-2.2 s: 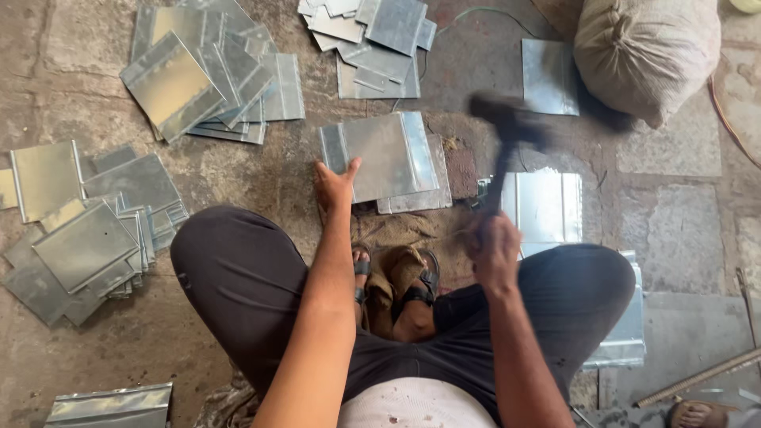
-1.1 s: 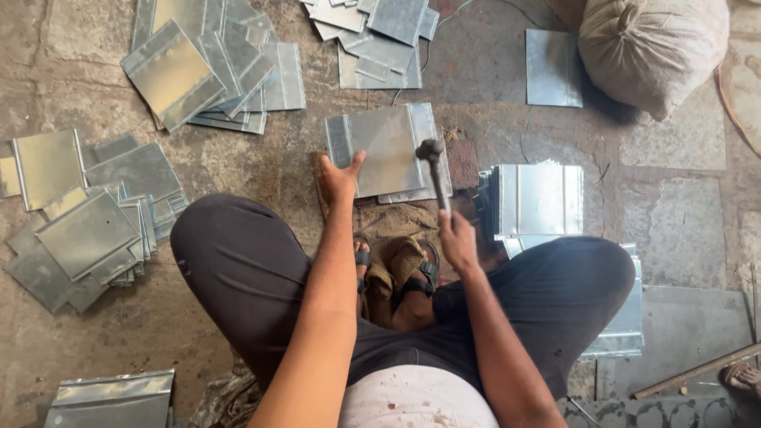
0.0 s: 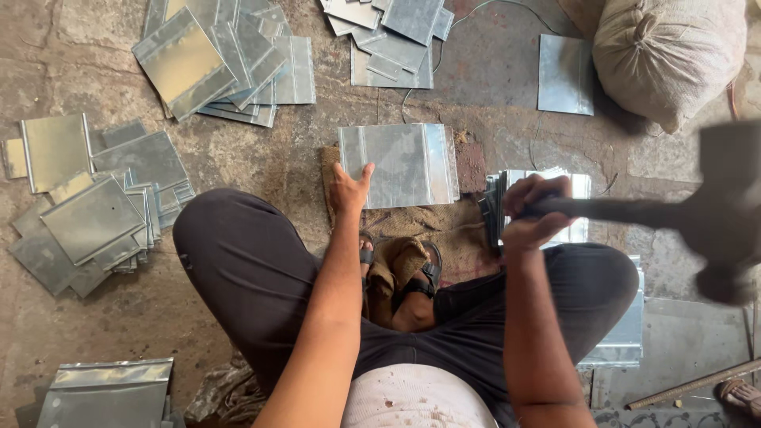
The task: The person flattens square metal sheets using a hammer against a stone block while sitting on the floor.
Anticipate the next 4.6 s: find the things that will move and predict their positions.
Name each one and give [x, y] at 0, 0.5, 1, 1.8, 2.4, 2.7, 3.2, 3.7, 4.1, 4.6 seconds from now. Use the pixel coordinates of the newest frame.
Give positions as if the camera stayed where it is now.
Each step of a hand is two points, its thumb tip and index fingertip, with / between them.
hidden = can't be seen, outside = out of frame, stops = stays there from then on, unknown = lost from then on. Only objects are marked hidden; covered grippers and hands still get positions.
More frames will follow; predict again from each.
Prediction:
metal hammer: [660, 214] [575, 116] [465, 144] [498, 108] [489, 142] [451, 168] [479, 170] [465, 183] [462, 191] [499, 176]
square ridged metal sheet: [394, 165] [395, 167] [395, 173] [395, 175] [398, 162] [393, 157] [391, 143] [385, 130] [384, 140] [405, 178]
left hand: [372, 165]/[338, 166] [374, 167]/[341, 170] [373, 169]/[341, 172] [371, 173]/[345, 181] [375, 159]/[349, 169] [372, 154]/[343, 162] [366, 141]/[339, 151] [363, 129]/[336, 141] [365, 139]/[332, 146] [381, 177]/[353, 186]
right hand: [560, 220]/[530, 197] [550, 190]/[518, 202] [469, 190]/[458, 211] [492, 173]/[477, 190] [482, 202]/[468, 218] [460, 207]/[454, 226] [473, 231]/[463, 249] [458, 235]/[454, 249] [460, 227]/[451, 247] [476, 218]/[463, 231]

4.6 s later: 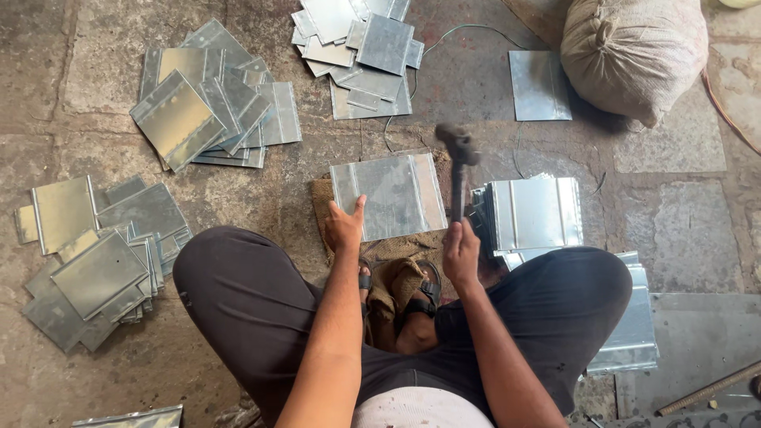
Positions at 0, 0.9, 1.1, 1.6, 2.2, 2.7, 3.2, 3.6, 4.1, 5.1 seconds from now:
metal hammer: [458, 178] [429, 171] [429, 186] [430, 207] [434, 229] [421, 216] stops
square ridged metal sheet: [388, 196] [384, 192] [380, 178] [372, 172] [360, 153] [354, 156] [326, 140] [234, 82] [227, 87] [227, 87]
square ridged metal sheet: [535, 213] [535, 213] [535, 213] [535, 213] [535, 213] [535, 213] [535, 213] [535, 213] [535, 213] [524, 201]
left hand: [364, 198]/[339, 210] [358, 191]/[332, 202] [355, 177]/[331, 190] [353, 169]/[328, 187] [322, 170]/[316, 169] [315, 179]/[316, 180] [289, 173]/[274, 178] [258, 147]/[253, 153] [347, 169]/[340, 163] [346, 181]/[340, 176]
right hand: [455, 224]/[447, 239] [446, 212]/[439, 231] [440, 224]/[437, 240] [447, 239]/[446, 258] [439, 247]/[432, 271] [428, 235]/[412, 251] [457, 227]/[441, 242] [498, 237]/[511, 244] [481, 246]/[482, 244] [473, 226]/[495, 208]

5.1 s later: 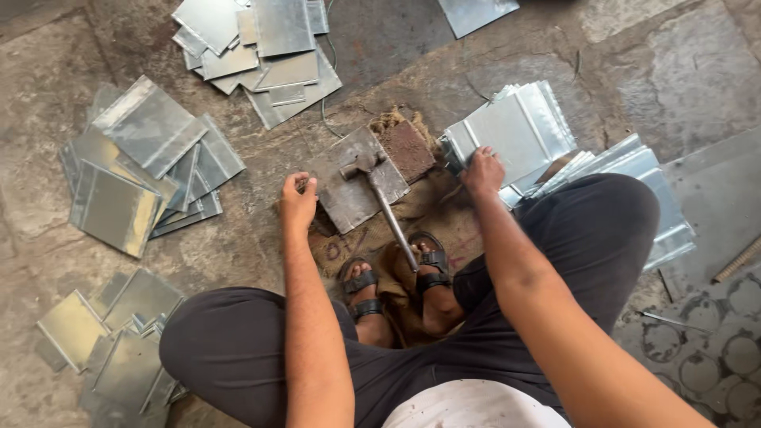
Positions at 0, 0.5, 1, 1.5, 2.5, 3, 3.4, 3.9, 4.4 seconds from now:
metal hammer: [382, 200] [382, 200] [382, 200] [382, 200] [382, 200] [389, 228] [403, 189] [383, 209] [376, 205]
square ridged metal sheet: [509, 134] [513, 131] [568, 107] [523, 122] [318, 204] [327, 186] [283, 193] [282, 195] [286, 202]
left hand: [310, 179]/[303, 175] [311, 174]/[306, 170] [315, 170]/[310, 166] [318, 173]/[312, 169] [282, 215]/[260, 189] [306, 187]/[281, 192] [280, 189]/[257, 212] [275, 184]/[249, 204] [279, 200]/[254, 218]
right hand: [464, 173]/[483, 145] [493, 131]/[496, 130] [594, 94]/[604, 100] [518, 117]/[537, 117] [397, 185]/[377, 191] [397, 201]/[393, 215] [415, 210]/[419, 206] [411, 225]/[409, 239] [405, 220]/[409, 232]

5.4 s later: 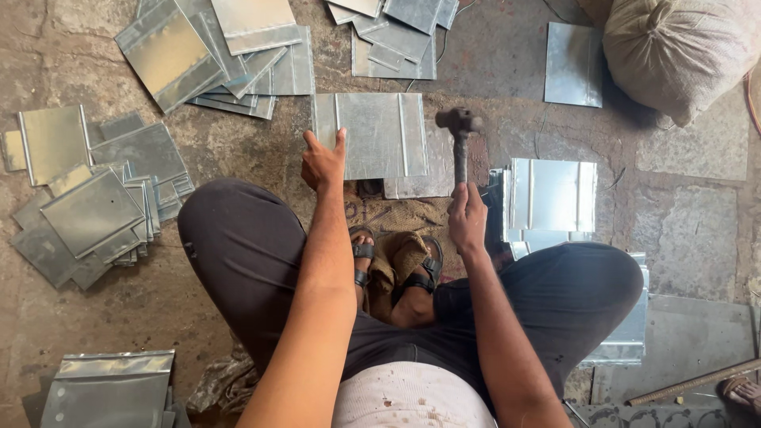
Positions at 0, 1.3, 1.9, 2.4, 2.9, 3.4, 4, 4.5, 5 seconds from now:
metal hammer: [460, 158] [449, 141] [445, 135] [430, 197] [459, 188] [430, 203] [527, 248] [658, 302] [498, 154]
square ridged metal sheet: [370, 136] [381, 156] [381, 158] [385, 137] [388, 134] [390, 135] [390, 139] stops
left hand: [342, 132]/[312, 140] [353, 149]/[323, 154] [354, 151]/[326, 162] [363, 138]/[332, 149] [368, 141]/[329, 132] [371, 140]/[332, 134] [373, 141]/[335, 136] [371, 141]/[334, 139] [374, 141]/[342, 143]
right hand: [463, 187]/[455, 199] [464, 172]/[455, 187] [464, 153]/[460, 171] [447, 224]/[433, 239] [466, 236]/[458, 250] [454, 243]/[441, 258] [483, 261]/[475, 262] [592, 295]/[552, 272] [512, 237]/[489, 250]

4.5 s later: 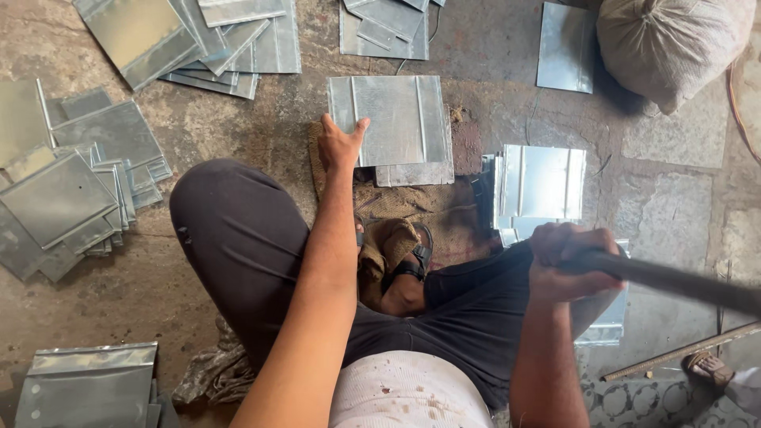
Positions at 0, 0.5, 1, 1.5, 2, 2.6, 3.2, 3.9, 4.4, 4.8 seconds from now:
metal hammer: [702, 289] [535, 135] [464, 160] [487, 180] [696, 251] [705, 180] [575, 116] [529, 111] [439, 154] [690, 224]
square ridged metal sheet: [385, 120] [390, 121] [388, 123] [387, 121] [390, 124] [391, 130] [394, 138] stops
left hand: [367, 117]/[326, 113] [369, 117]/[335, 118] [367, 115]/[332, 117] [365, 120]/[329, 120] [368, 121]/[331, 121] [367, 125]/[331, 126] [370, 133]/[333, 134] stops
right hand: [603, 278]/[560, 255] [519, 220]/[493, 232] [469, 206]/[461, 226] [477, 211]/[461, 223] [592, 243]/[550, 219] [630, 222]/[594, 198] [542, 204]/[512, 208] [521, 187]/[495, 199] [456, 188]/[447, 211] [567, 209]/[538, 184]

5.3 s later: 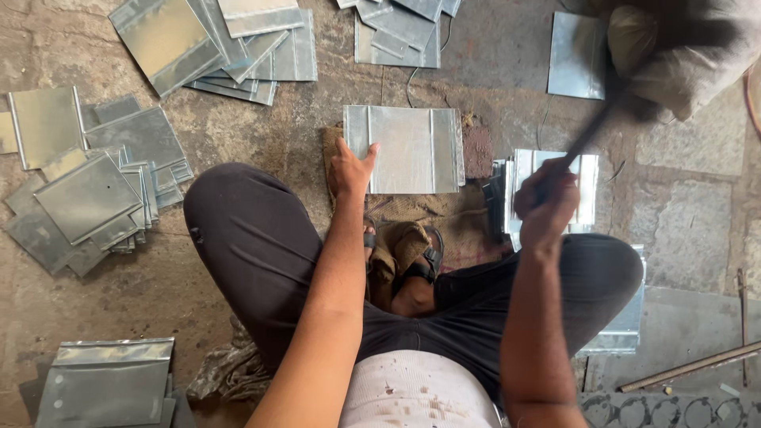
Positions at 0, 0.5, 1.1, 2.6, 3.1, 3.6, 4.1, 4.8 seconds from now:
metal hammer: [612, 101] [451, 139] [443, 149] [496, 108] [441, 189] [439, 194] [431, 178] [430, 173]
square ridged metal sheet: [401, 150] [399, 150] [398, 152] [400, 142] [389, 139] [387, 134] [391, 132] [395, 133]
left hand: [375, 147]/[339, 144] [372, 148]/[337, 145] [377, 147]/[338, 140] [374, 136]/[342, 139] [370, 135]/[338, 137] [365, 129]/[337, 136] [366, 132]/[336, 138] [370, 140]/[341, 141]
right hand: [571, 180]/[538, 181] [463, 186]/[452, 205] [458, 184]/[453, 205] [501, 178]/[482, 195] [455, 221]/[449, 238] [455, 226]/[450, 243] [434, 211]/[429, 224] [561, 314]/[587, 304]

